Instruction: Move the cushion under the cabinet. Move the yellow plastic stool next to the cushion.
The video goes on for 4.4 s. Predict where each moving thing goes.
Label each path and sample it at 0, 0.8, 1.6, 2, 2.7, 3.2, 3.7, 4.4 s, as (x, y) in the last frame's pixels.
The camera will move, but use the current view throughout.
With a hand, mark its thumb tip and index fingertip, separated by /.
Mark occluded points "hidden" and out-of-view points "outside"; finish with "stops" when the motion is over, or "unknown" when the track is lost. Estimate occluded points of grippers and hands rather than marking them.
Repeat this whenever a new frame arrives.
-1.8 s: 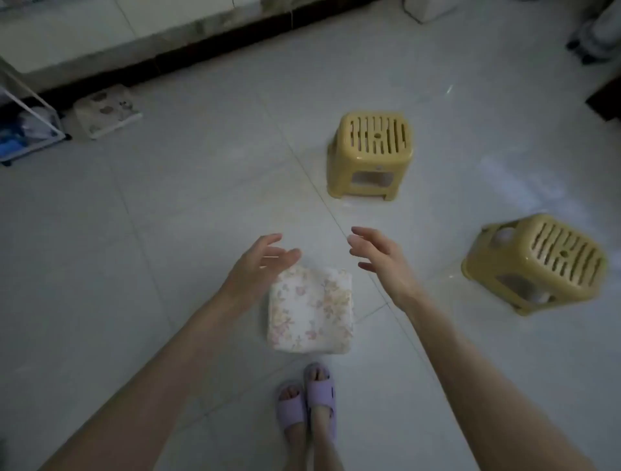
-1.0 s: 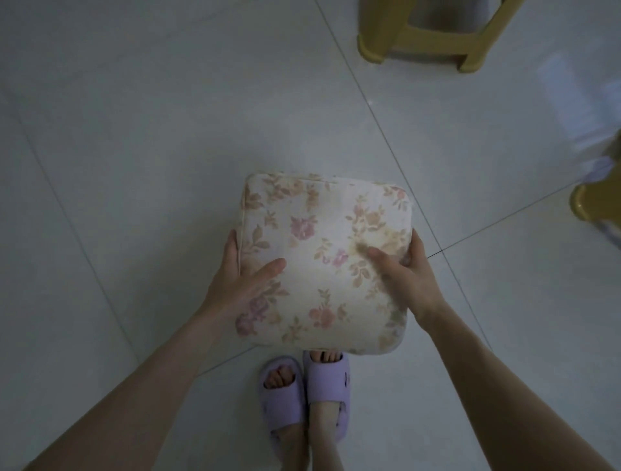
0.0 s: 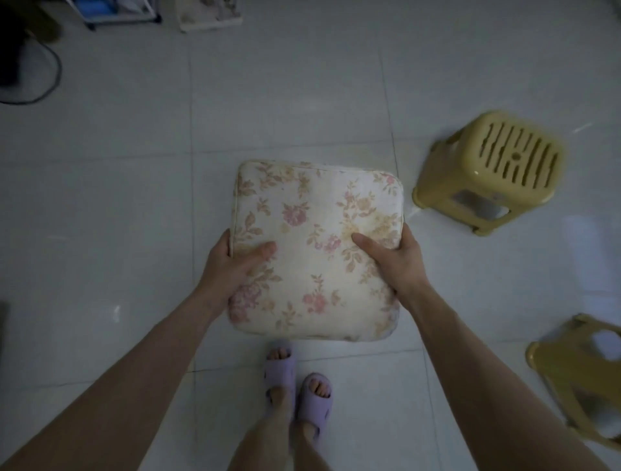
floral cushioned stool: (316, 251) (231, 28) (216, 17) (214, 40) (222, 62) (222, 72) (199, 70) (199, 70)
left hand: (275, 243)/(256, 225) outside outside outside outside outside outside (402, 14)/(384, 9)
right hand: (355, 235)/(377, 217) outside outside outside outside outside outside outside/(476, 48)

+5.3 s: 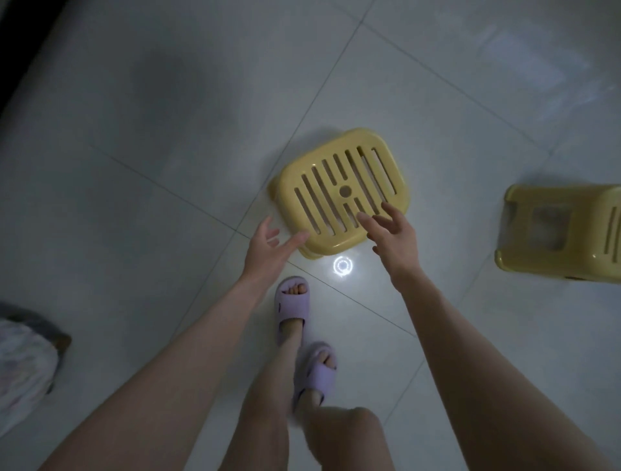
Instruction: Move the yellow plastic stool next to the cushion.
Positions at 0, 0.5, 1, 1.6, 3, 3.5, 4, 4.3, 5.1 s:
yellow plastic stool: (342, 192) (342, 192) (334, 202) (337, 198) outside outside (591, 233) (561, 234) (536, 237)
left hand: (306, 229)/(272, 213) (328, 214)/(300, 210) (325, 204)/(284, 214) (330, 198)/(292, 201) outside outside outside outside outside/(587, 217)
right hand: (357, 214)/(377, 201) (382, 183)/(396, 171) (370, 175)/(389, 154) (399, 163)/(414, 141) outside outside outside outside outside

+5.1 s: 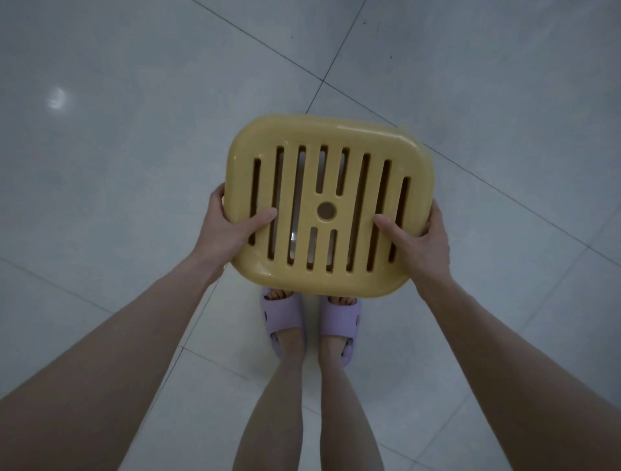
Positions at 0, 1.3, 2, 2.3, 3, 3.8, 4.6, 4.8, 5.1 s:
yellow plastic stool: (328, 207) hidden hidden hidden hidden outside outside outside outside

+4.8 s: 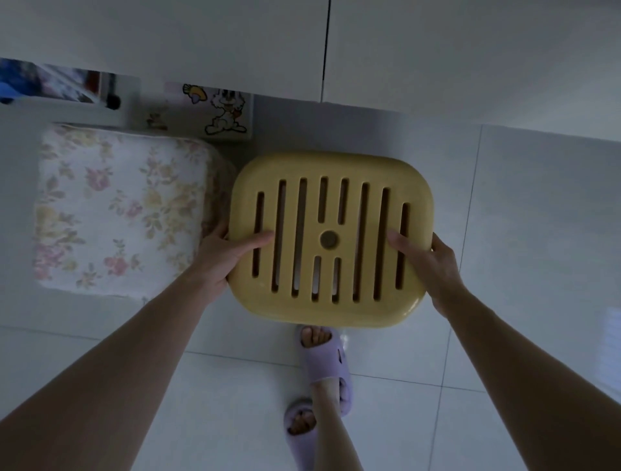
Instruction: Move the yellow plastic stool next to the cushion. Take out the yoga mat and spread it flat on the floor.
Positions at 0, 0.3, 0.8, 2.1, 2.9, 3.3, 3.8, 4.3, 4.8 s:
yellow plastic stool: (330, 239) (329, 238) (326, 227) stops
left hand: (277, 238)/(258, 212) (281, 235)/(254, 210) (270, 320)/(228, 249) unknown
right hand: (387, 234)/(399, 228) (388, 234)/(407, 226) (490, 325)/(490, 265) unknown

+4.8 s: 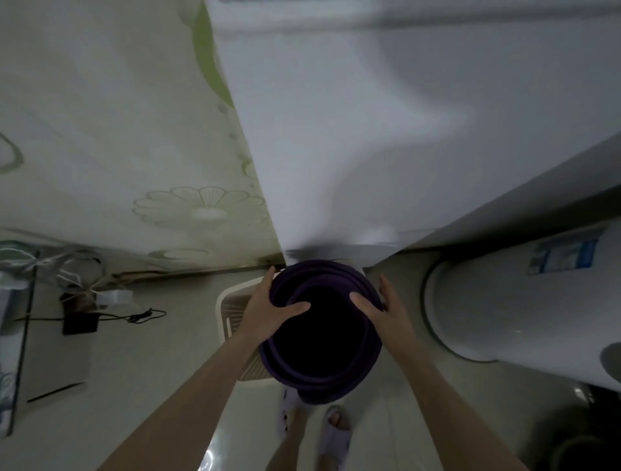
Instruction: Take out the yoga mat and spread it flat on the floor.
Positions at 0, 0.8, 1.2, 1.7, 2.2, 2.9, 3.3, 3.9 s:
purple yoga mat: (320, 330) (320, 335) (317, 337) (254, 416) outside outside outside outside
left hand: (310, 302)/(273, 264) (284, 304)/(278, 282) (260, 361)/(250, 325) outside unknown
right hand: (350, 292)/(378, 268) (359, 304)/(358, 299) (376, 344)/(374, 333) outside unknown

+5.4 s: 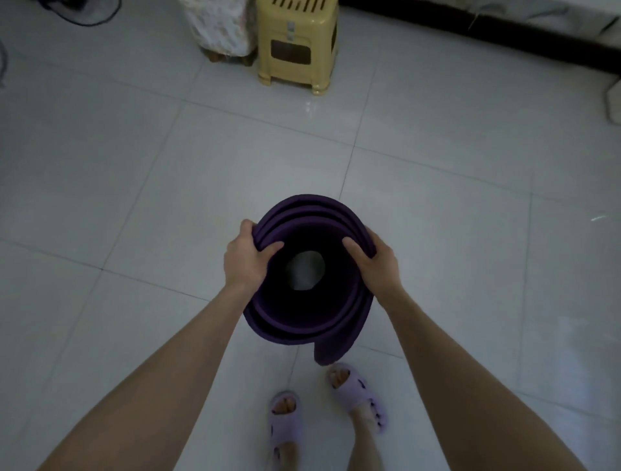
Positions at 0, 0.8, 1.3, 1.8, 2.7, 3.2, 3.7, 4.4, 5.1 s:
purple yoga mat: (309, 274) (302, 303) (289, 316) (291, 326) (323, 367) (391, 394) (387, 410) (375, 414) (370, 408)
left hand: (282, 239)/(260, 236) (254, 255)/(249, 241) (258, 280)/(252, 251) (266, 275)/(254, 257) (323, 305)/(315, 277) (400, 377)/(390, 388) (402, 406)/(387, 407) (401, 436)/(369, 448) (417, 449)/(401, 432)
right hand: (344, 239)/(347, 234) (387, 298)/(377, 321) (384, 299)/(379, 326) (379, 299)/(377, 326) (411, 327)/(403, 314) (478, 375)/(474, 358) (481, 405)/(478, 423) (461, 420)/(474, 409) (456, 436)/(450, 437)

